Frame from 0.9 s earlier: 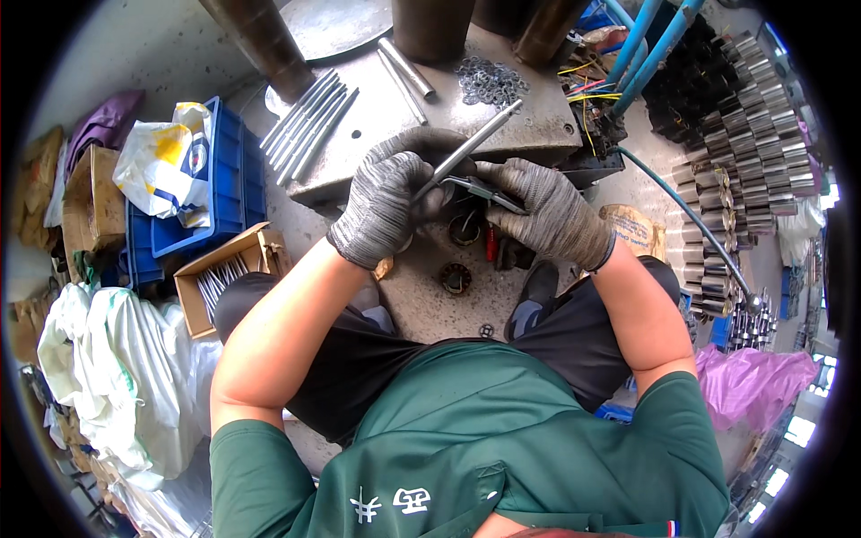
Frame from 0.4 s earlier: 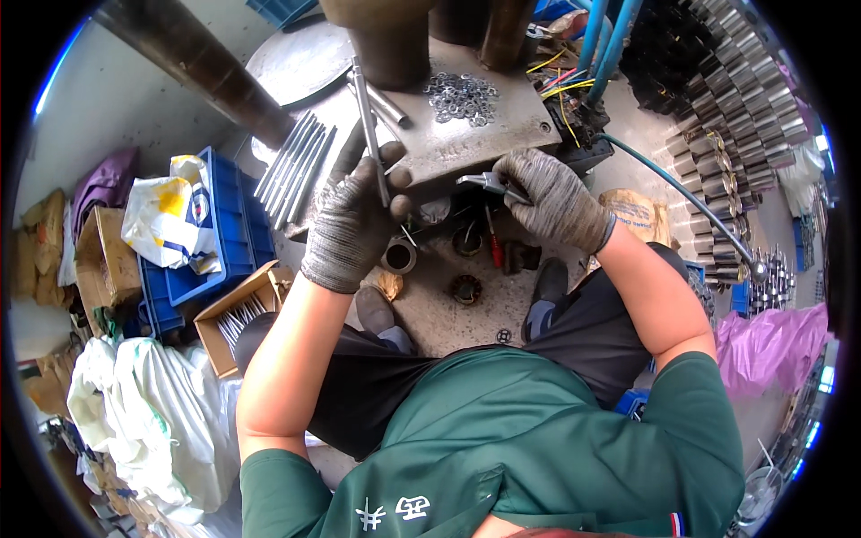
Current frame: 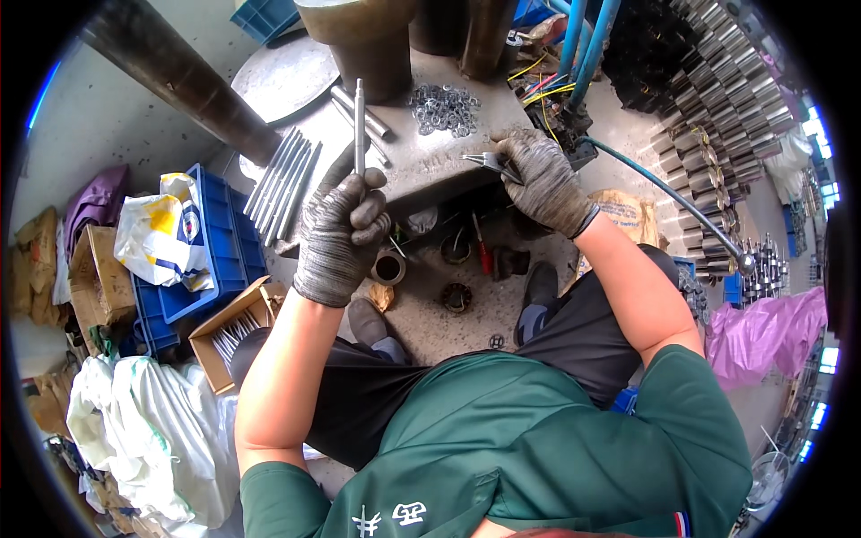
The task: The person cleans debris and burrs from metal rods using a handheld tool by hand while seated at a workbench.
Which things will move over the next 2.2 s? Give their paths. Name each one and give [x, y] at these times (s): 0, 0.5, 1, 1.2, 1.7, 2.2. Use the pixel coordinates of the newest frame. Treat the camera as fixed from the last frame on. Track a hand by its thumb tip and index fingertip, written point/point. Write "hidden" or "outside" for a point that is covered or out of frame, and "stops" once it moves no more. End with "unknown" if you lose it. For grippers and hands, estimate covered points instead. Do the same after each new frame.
long silver metal rod: [359, 141] [356, 167] [412, 170] [421, 169] [361, 170] [372, 174]
small metal pliers: [495, 165] [488, 167] [499, 159] [484, 161] [451, 194] [451, 192]
left hand: [354, 176]/[360, 140] [360, 188]/[376, 152] [430, 194]/[429, 187] [440, 192]/[441, 192] [390, 179]/[395, 178] [400, 187]/[393, 186]
right hand: [507, 173]/[500, 153] [497, 166]/[498, 156] [472, 181]/[476, 169] [460, 184]/[462, 170] [469, 212]/[447, 163] [481, 192]/[443, 170]

